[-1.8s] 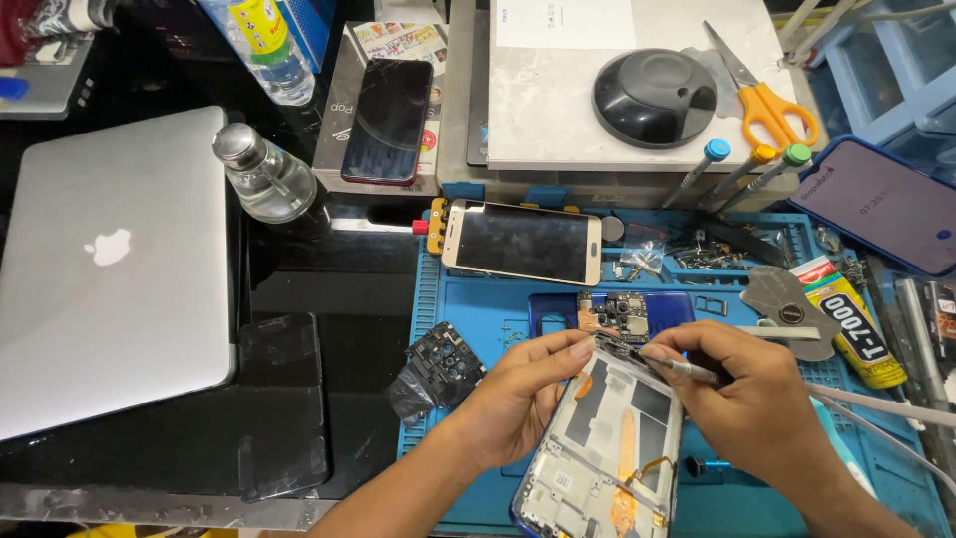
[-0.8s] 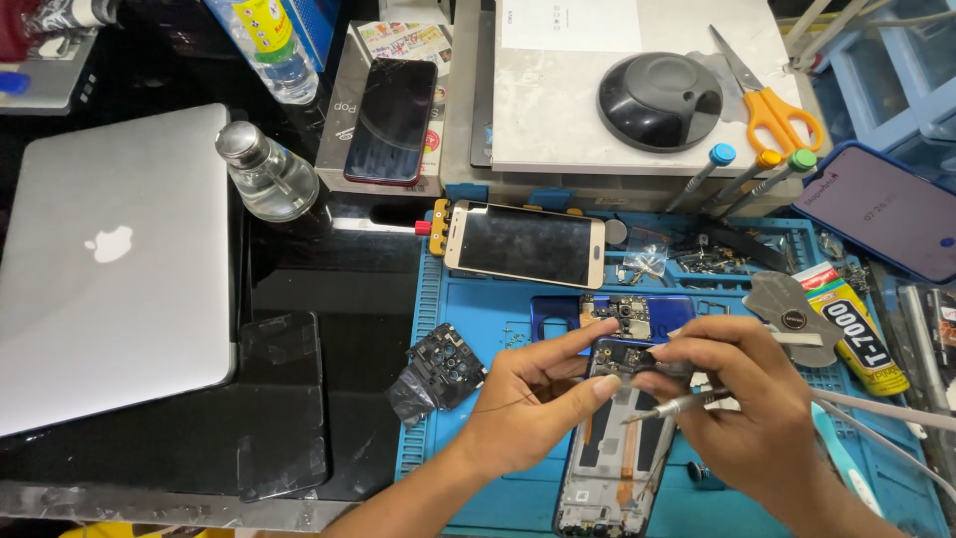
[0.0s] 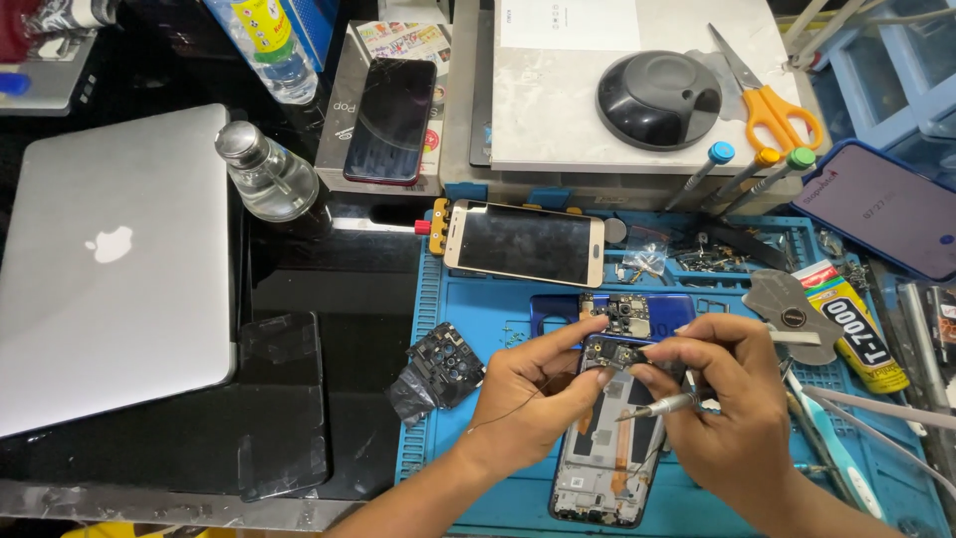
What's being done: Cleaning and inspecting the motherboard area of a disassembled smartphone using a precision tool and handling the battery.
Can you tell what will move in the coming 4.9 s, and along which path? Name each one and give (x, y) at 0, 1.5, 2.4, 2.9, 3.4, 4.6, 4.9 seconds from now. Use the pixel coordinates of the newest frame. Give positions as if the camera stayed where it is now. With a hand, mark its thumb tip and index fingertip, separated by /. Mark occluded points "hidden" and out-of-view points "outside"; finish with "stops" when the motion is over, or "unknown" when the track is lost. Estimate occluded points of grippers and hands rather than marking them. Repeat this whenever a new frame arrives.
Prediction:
disassembled phone frame: (609, 433) (605, 424) (591, 418) (595, 421) (595, 419) (572, 412) (573, 422)
silver precision screwdriver: (665, 405) (648, 383) (680, 333) (685, 315) (695, 307) (687, 245) (664, 275)
small black circuit board: (615, 356) (626, 369) (629, 338) (638, 332) (644, 320) (650, 268) (635, 295)
left hand: (604, 373)/(610, 316) (594, 357)/(596, 306) (578, 349)/(581, 300) (586, 362)/(586, 297) (573, 340)/(581, 301) (559, 325)/(584, 301) (558, 327)/(589, 315)
right hand: (643, 368)/(657, 348) (647, 382)/(658, 364) (664, 349)/(662, 349) (675, 343)/(669, 326) (680, 333)/(674, 319) (685, 276)/(666, 264) (654, 306)/(635, 285)

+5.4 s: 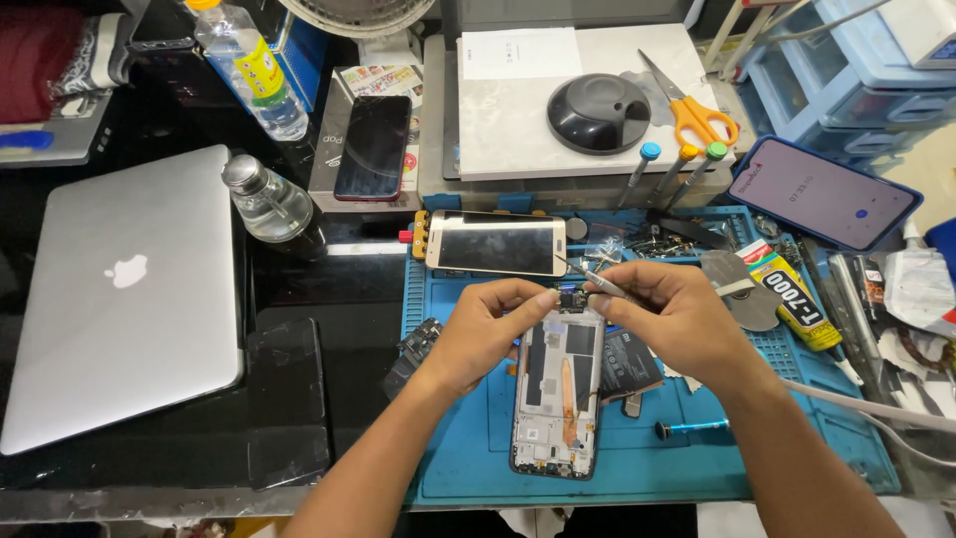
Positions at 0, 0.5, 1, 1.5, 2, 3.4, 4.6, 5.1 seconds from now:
disassembled phone frame: (557, 390) (564, 390) (564, 392) (567, 394) (570, 390) (536, 348) (535, 346) (543, 350)
silver precision screwdriver: (603, 284) (610, 293) (635, 279) (625, 291) (631, 290) (687, 245) (668, 256) (669, 254)
small black circuit board: (574, 299) (575, 302) (577, 302) (576, 299) (580, 298) (635, 263) (628, 293) (631, 294)
left hand: (556, 295)/(562, 300) (560, 298)/(565, 303) (559, 296)/(567, 303) (557, 295)/(565, 302) (559, 299)/(567, 306) (529, 293)/(533, 255) (528, 289)/(526, 240) (547, 303)/(542, 260)
right hand: (594, 304)/(582, 284) (599, 311)/(589, 293) (613, 309)/(603, 292) (601, 315)/(595, 293) (604, 308)/(604, 287) (661, 265)/(654, 254) (651, 275)/(638, 265) (653, 273)/(639, 266)

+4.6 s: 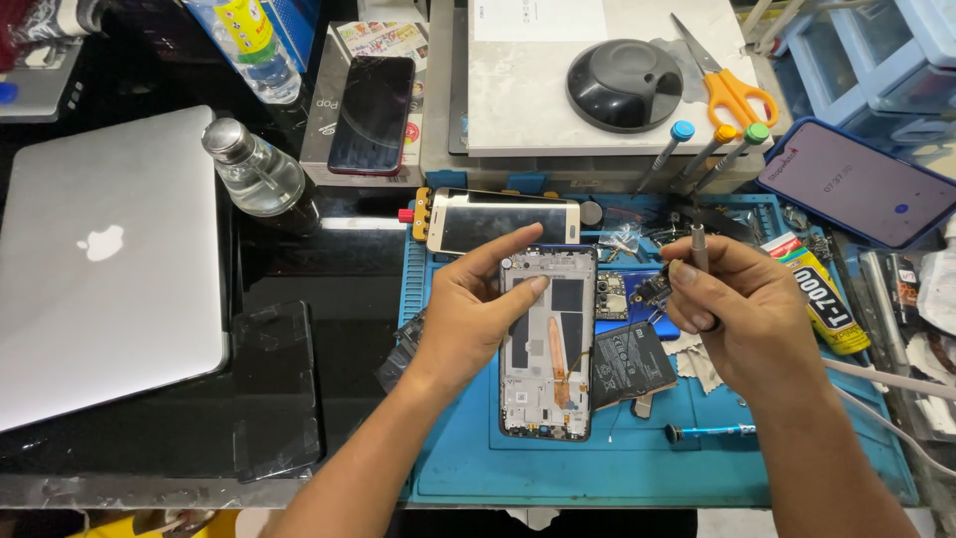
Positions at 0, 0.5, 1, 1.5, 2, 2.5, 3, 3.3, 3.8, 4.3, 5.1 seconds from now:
disassembled phone frame: (547, 345) (556, 350) (502, 316) (500, 325) (477, 306) (468, 298) (462, 298) (466, 299) (477, 307) (522, 348) (581, 314)
silver precision screwdriver: (699, 251) (700, 249) (669, 260) (739, 235) (724, 269) (691, 321) (596, 334) (616, 351) (715, 202) (688, 231) (674, 238)
small black circuit board: (651, 290) (654, 291) (638, 296) (716, 275) (697, 305) hidden hidden hidden (687, 325) (687, 325) hidden
black phone battery: (632, 365) (632, 365) (632, 365) (632, 365) (632, 365) (632, 365) (606, 381) (625, 394) (684, 245) (664, 270) (652, 241)
left hand: (541, 283)/(541, 227) (562, 299)/(558, 250) (497, 253)/(482, 202) (499, 257)/(487, 202) (472, 241)/(454, 186) (461, 233)/(442, 180) (456, 230)/(437, 182) (458, 233)/(442, 183) (472, 240)/(455, 191) (532, 281)/(531, 235) (555, 286)/(565, 269)
right hand: (678, 272)/(664, 260) (680, 269)/(665, 261) (652, 278)/(642, 270) (720, 246)/(707, 244) (706, 281)/(699, 290) (661, 362)/(639, 321) (615, 425)/(604, 333) (637, 382)/(631, 351) (691, 226)/(706, 201) (671, 246)/(680, 232) (651, 261)/(634, 269)

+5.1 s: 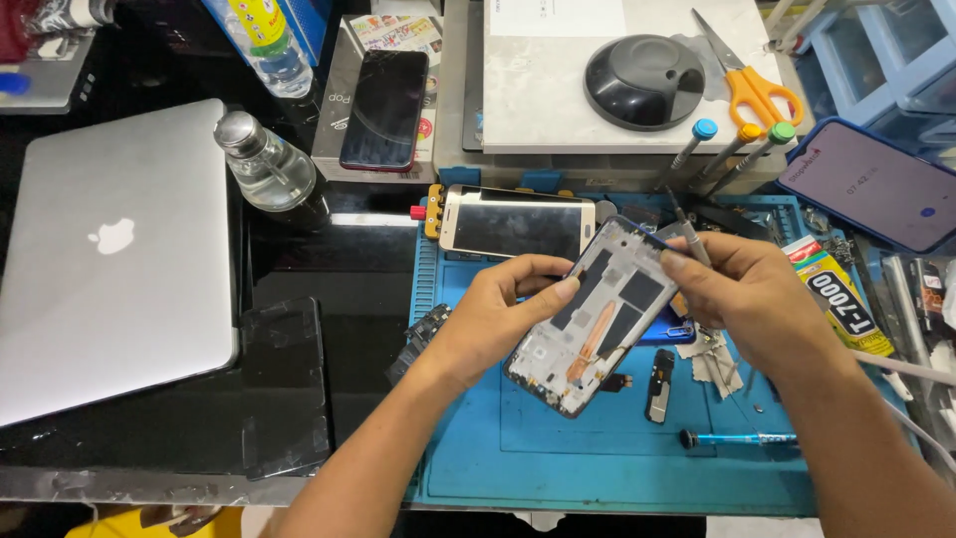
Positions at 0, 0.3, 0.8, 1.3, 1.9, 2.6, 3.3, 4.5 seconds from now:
disassembled phone frame: (596, 315) (606, 294) (605, 303) (595, 274) (601, 322) (596, 316) (592, 314) (570, 253)
silver precision screwdriver: (693, 239) (713, 230) (716, 228) (723, 226) (678, 277) (688, 271) (698, 285) (586, 447)
left hand: (572, 286)/(580, 270) (561, 296)/(571, 263) (539, 266)/(549, 246) (512, 242)/(527, 238) (543, 259)/(554, 258) (559, 249)/(559, 248) (559, 248)/(559, 247) (482, 218)/(499, 222)
right hand: (669, 262)/(650, 270) (686, 258)/(669, 239) (693, 254)/(668, 248) (702, 252)/(678, 243) (644, 300)/(631, 300) (641, 290)/(625, 302) (650, 283)/(632, 281) (597, 444)/(578, 421)

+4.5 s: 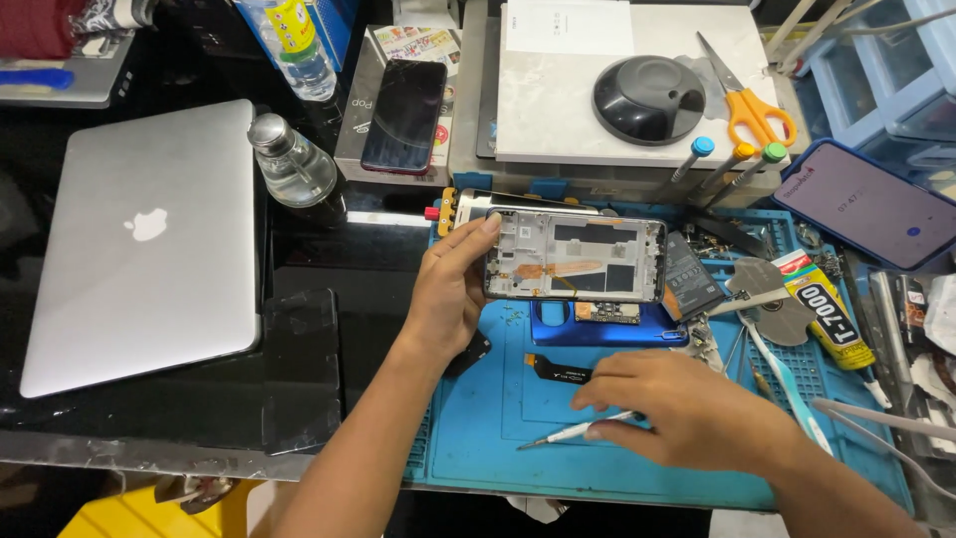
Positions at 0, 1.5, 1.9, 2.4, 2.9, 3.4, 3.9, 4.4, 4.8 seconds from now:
disassembled phone frame: (575, 257) (552, 300) (561, 315) (571, 265) (584, 274) (611, 341) (598, 362) stops
silver precision screwdriver: (583, 429) (571, 407) stops
left hand: (495, 222)/(511, 226) (480, 241)/(513, 187) (487, 250)/(533, 193) (504, 244)/(489, 176) (541, 267)/(519, 207) (574, 310)/(576, 244) (568, 293)/(577, 269) (567, 293)/(577, 273) (561, 282)/(582, 300)
right hand: (592, 434)/(576, 414) (610, 407)/(611, 379) (628, 379)/(626, 351) (628, 347)/(621, 285) (641, 338)/(626, 273) (653, 311)/(626, 271) (637, 334)/(607, 297) stops

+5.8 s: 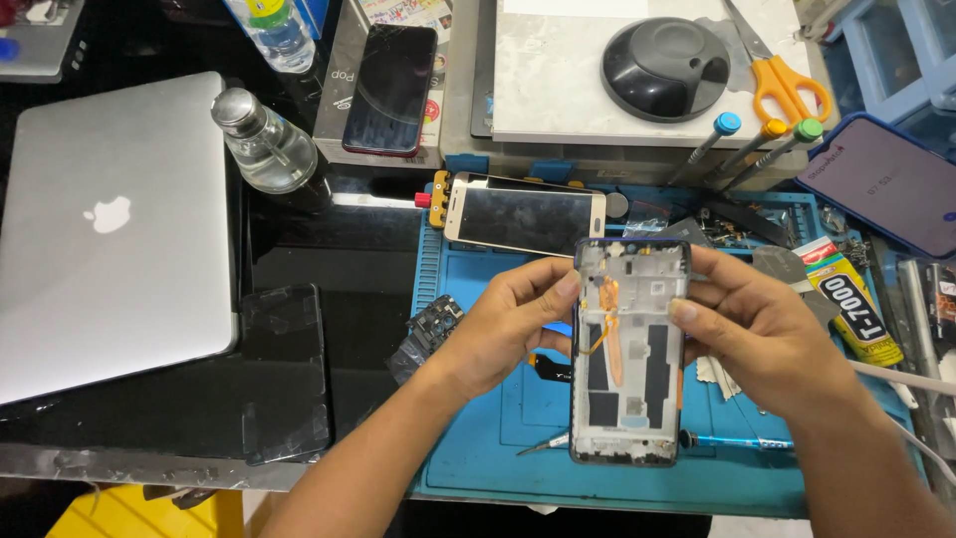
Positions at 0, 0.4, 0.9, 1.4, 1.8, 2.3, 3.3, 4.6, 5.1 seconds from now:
disassembled phone frame: (629, 351) (638, 317) (603, 275) (527, 233) (530, 237) (530, 238) (581, 261) (608, 285) (567, 259)
black flex cable: (553, 369) (553, 369) (553, 369) (553, 369) (570, 392) (582, 393) (696, 334) (666, 313) (684, 316)
left hand: (576, 283)/(606, 281) (617, 344)/(608, 258) (576, 300)/(572, 238) (509, 260)/(505, 201) (496, 246)/(495, 199) (499, 248)/(500, 204) (558, 278)/(556, 228) (585, 300)/(585, 243) (557, 271)/(543, 215)
right hand: (678, 311)/(651, 261) (689, 284)/(677, 241) (688, 280)/(684, 217) (595, 364)/(586, 349) (549, 395)/(532, 358) (555, 390)/(543, 374) (696, 287)/(702, 240) (691, 268)/(699, 246) (699, 257)/(694, 238)

